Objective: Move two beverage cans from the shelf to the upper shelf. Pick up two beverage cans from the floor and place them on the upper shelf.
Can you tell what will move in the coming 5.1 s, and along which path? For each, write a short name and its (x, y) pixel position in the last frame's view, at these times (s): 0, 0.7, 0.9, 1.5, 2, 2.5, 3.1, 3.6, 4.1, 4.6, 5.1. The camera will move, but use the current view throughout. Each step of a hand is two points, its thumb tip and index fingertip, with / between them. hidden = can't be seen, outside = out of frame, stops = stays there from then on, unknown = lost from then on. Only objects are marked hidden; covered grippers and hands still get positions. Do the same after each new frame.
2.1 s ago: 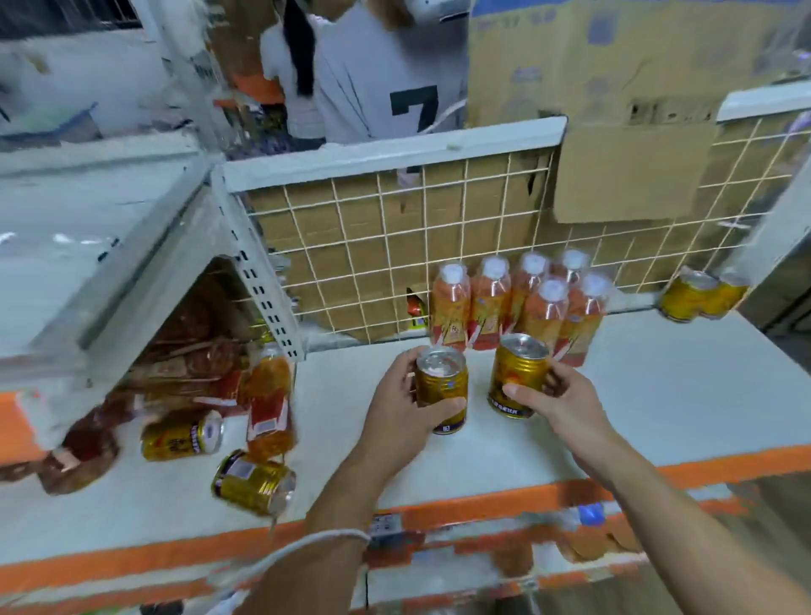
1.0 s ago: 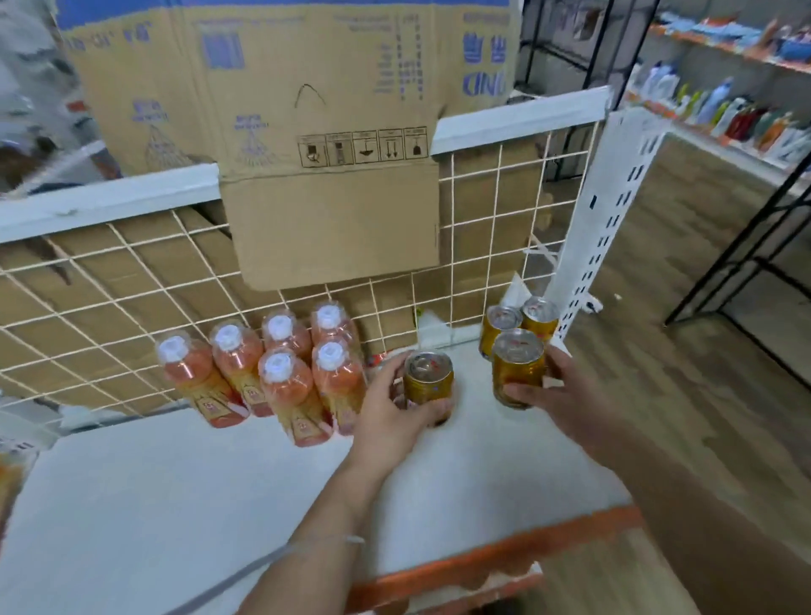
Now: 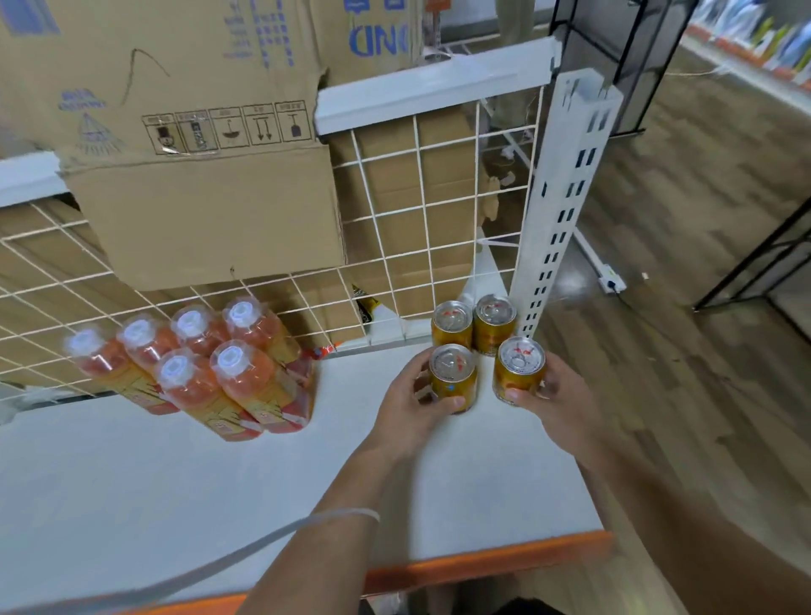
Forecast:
gold beverage can: (452, 375) (442, 294) (447, 291) (452, 291) (446, 298) hidden hidden hidden hidden hidden hidden
gold beverage can: (520, 369) (495, 292) (501, 292) (500, 286) (495, 284) hidden hidden hidden hidden hidden hidden
left hand: (465, 402)/(449, 350) (452, 316)/(432, 278) (450, 315)/(427, 279) (457, 317)/(437, 280) (389, 345)/(378, 307) outside outside outside outside outside outside
right hand: (508, 401)/(512, 360) (484, 318)/(499, 273) (489, 315)/(510, 282) (505, 310)/(516, 295) (461, 329)/(470, 314) outside outside outside outside outside outside

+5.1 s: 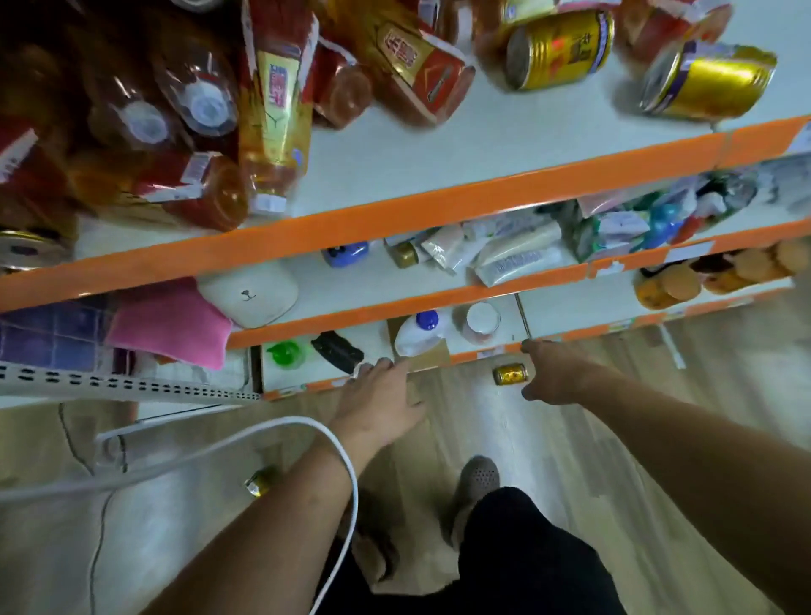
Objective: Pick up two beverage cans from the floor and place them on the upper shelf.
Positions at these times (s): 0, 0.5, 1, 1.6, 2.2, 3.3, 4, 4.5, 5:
gold beverage can: (509, 374) (509, 374) (503, 375) (431, 392) (337, 388) (336, 388) (383, 365) (455, 396) (540, 406)
gold beverage can: (262, 482) (262, 482) (262, 482) (262, 482) hidden (275, 446) (337, 381) (401, 394) (440, 388)
left hand: (425, 399)/(411, 365) (443, 393)/(438, 375) (431, 371)/(428, 364) (380, 380)/(377, 371) (299, 409)/(292, 400) (284, 445)/(278, 430) (349, 382)/(341, 364) (409, 392)/(409, 369) (452, 373)/(456, 343)
right hand: (522, 391)/(527, 352) (515, 396)/(518, 370) (507, 384)/(503, 364) (423, 401)/(420, 390) (331, 402)/(337, 388) (328, 403)/(331, 386) (376, 380)/(379, 368) (443, 400)/(444, 389) (553, 411)/(514, 370)

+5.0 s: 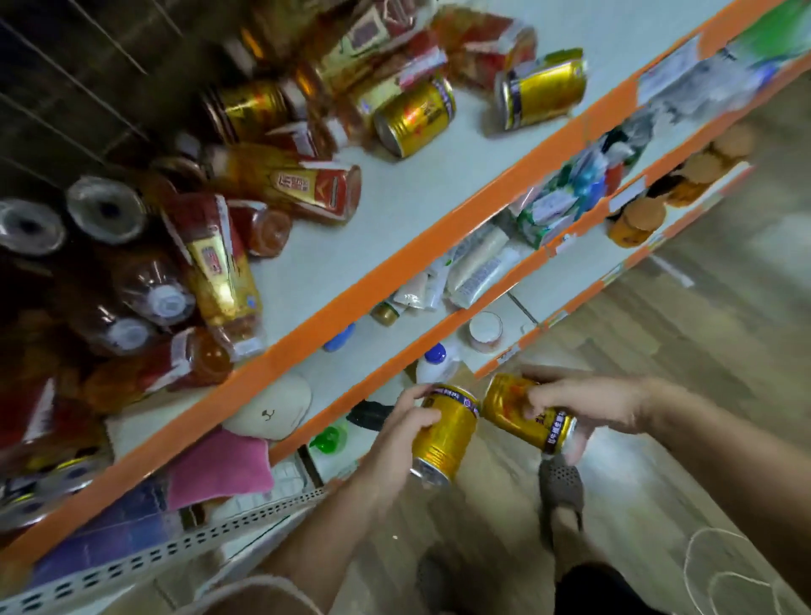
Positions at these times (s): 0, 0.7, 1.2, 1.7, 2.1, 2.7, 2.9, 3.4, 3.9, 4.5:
gold beverage can: (528, 413) (661, 167) outside outside outside outside outside outside outside outside
gold beverage can: (444, 435) hidden outside outside outside outside outside outside outside outside
left hand: (445, 421)/(442, 390) (595, 158)/(527, 165) (613, 10)/(566, 0) outside outside outside outside outside outside outside
right hand: (530, 419)/(499, 391) (693, 132)/(623, 135) outside/(779, 15) outside outside outside outside outside outside outside

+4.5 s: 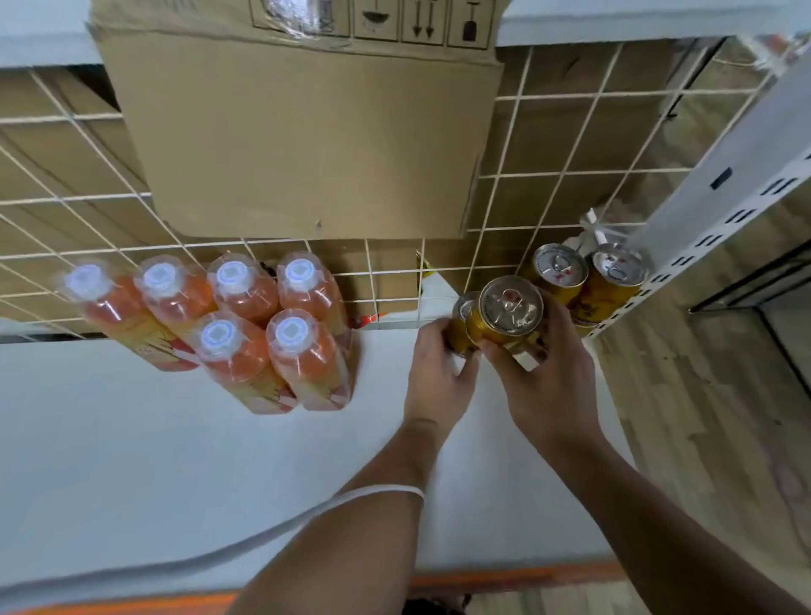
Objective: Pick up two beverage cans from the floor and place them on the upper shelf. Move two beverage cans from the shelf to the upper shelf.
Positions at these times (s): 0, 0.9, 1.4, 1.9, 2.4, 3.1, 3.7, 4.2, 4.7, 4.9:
gold beverage can: (504, 316) (491, 284) stops
gold beverage can: (461, 325) (467, 334) (470, 333) (468, 333) (472, 333) stops
left hand: (477, 350)/(459, 325) (471, 350)/(454, 321) (471, 350)/(455, 319) (473, 352)/(460, 325) (480, 359)/(471, 330) (496, 323)/(476, 330) (477, 397)/(431, 356) outside outside outside/(79, 558)
right hand: (480, 343)/(522, 289) (489, 310)/(534, 268) (501, 315)/(531, 267) (503, 345)/(546, 272) (549, 382)/(577, 313) (595, 398)/(607, 335) (525, 431)/(514, 383) outside outside outside/(194, 535)

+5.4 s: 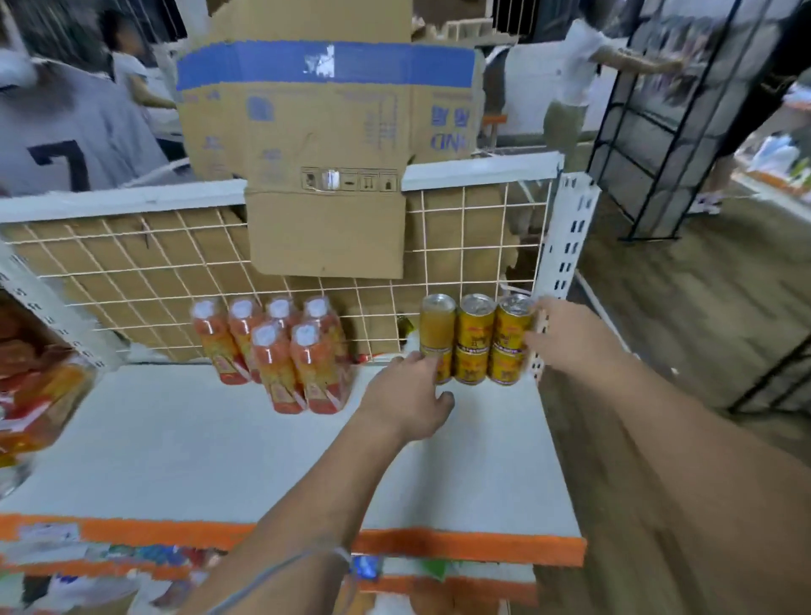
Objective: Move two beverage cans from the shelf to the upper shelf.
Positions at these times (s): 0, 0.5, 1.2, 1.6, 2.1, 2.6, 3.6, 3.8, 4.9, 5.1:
left hand: (450, 391)/(439, 364) (470, 383)/(458, 362) (476, 383)/(466, 364) (456, 381)/(442, 355) (472, 397)/(460, 375) (468, 396)/(457, 374) (480, 383)/(469, 371) (444, 369)/(432, 350) outside outside
right hand: (526, 334)/(525, 320) (513, 321)/(516, 311) (530, 326)/(516, 313) (540, 334)/(543, 337) (501, 374)/(513, 370) (503, 371)/(520, 371) (518, 326)/(519, 301) (469, 321)/(472, 300) outside/(24, 478) (8, 489)/(46, 446)

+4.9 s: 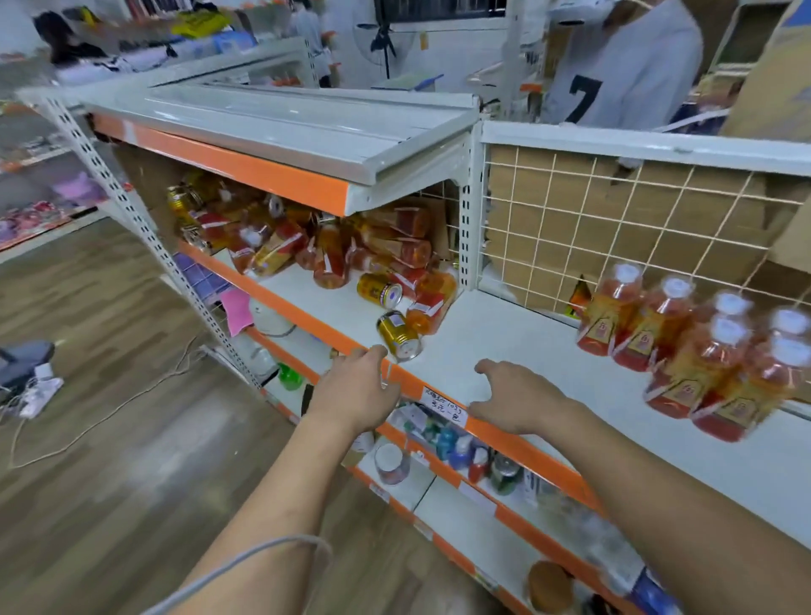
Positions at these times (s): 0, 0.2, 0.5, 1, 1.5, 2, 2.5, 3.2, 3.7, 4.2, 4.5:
gold beverage can: (379, 290) (379, 290) (379, 290) (390, 292) (388, 293) (532, 337) (673, 412) outside outside outside outside
gold beverage can: (398, 335) (398, 335) (397, 333) (402, 338) (439, 344) (602, 388) (801, 503) outside outside outside outside
left hand: (396, 379)/(383, 354) (393, 355)/(383, 335) (359, 322)/(353, 306) (369, 299)/(387, 275) (385, 300)/(388, 284) (537, 322)/(537, 324) (677, 410)/(676, 412) outside outside outside outside
right hand: (468, 404)/(476, 364) (459, 366)/(470, 341) (393, 340)/(407, 326) (376, 340)/(393, 329) (409, 335)/(423, 330) (576, 379)/(588, 378) (791, 490)/(798, 499) outside outside outside outside

